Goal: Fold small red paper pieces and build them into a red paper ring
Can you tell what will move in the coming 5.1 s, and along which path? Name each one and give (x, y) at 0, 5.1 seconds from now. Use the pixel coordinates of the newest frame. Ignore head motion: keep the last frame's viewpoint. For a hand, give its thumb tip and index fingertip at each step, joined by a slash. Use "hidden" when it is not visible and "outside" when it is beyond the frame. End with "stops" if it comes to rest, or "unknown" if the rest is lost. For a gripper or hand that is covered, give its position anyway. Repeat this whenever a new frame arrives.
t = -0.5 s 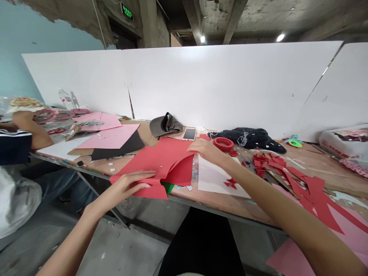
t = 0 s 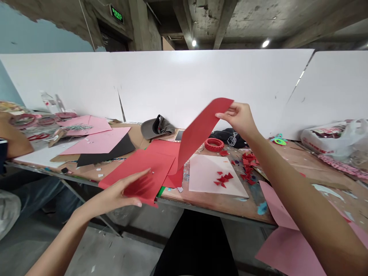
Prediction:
small red paper sheet: (201, 132) (210, 143)
left hand: (144, 199)/(151, 169) (204, 145)/(204, 139)

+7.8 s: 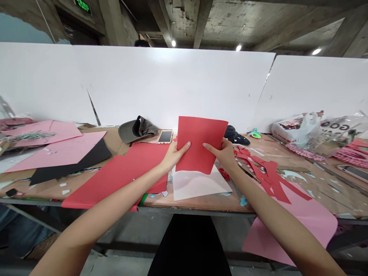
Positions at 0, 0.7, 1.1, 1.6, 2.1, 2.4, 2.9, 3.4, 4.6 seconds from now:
small red paper sheet: (200, 143) (198, 145) (191, 143) (190, 143) (191, 143) (193, 145) (190, 141) (194, 137) (196, 159)
left hand: (191, 143)/(194, 140) (190, 142)/(193, 138) (185, 137)/(187, 138) (184, 138)/(186, 138) (184, 138)/(186, 138) (187, 140)/(188, 139) (183, 137)/(185, 137) (186, 142)/(188, 146) (198, 138)/(197, 140)
right hand: (205, 145)/(207, 138) (203, 145)/(206, 138) (208, 144)/(206, 143) (208, 141)/(207, 145) (207, 143)/(207, 144) (207, 143)/(206, 141) (210, 140)/(210, 142) (213, 127)/(213, 130) (203, 136)/(201, 140)

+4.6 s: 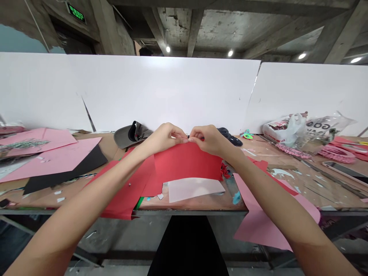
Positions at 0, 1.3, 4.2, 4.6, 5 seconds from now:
small red paper sheet: (188, 162) (189, 177) (184, 157) stops
smartphone in pale case: (160, 141) (160, 141) hidden hidden (168, 134)
left hand: (189, 142)/(189, 144) (168, 149)/(164, 152) unknown
right hand: (195, 139)/(193, 144) (215, 155)/(216, 158) (191, 191)/(185, 180) stops

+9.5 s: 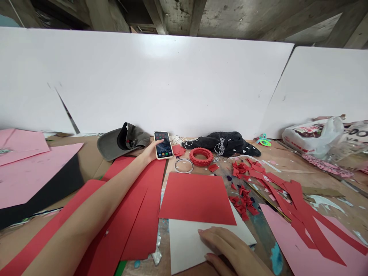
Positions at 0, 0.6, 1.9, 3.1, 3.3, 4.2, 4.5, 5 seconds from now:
left hand: (165, 142)/(166, 141) (157, 134)/(161, 140) (154, 138)/(157, 142) (154, 139)/(156, 142) (154, 138)/(156, 142) (154, 138)/(157, 141) (154, 138)/(156, 142) (156, 139)/(159, 142)

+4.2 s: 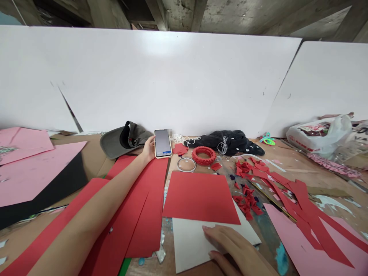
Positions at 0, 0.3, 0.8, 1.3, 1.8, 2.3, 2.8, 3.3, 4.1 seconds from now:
left hand: (157, 137)/(159, 140) (156, 137)/(159, 141) (159, 138)/(162, 140) (165, 144)/(165, 141) (162, 139)/(165, 141) (161, 134)/(162, 135) (165, 138)/(166, 136) (161, 132)/(164, 136) (164, 133)/(163, 140)

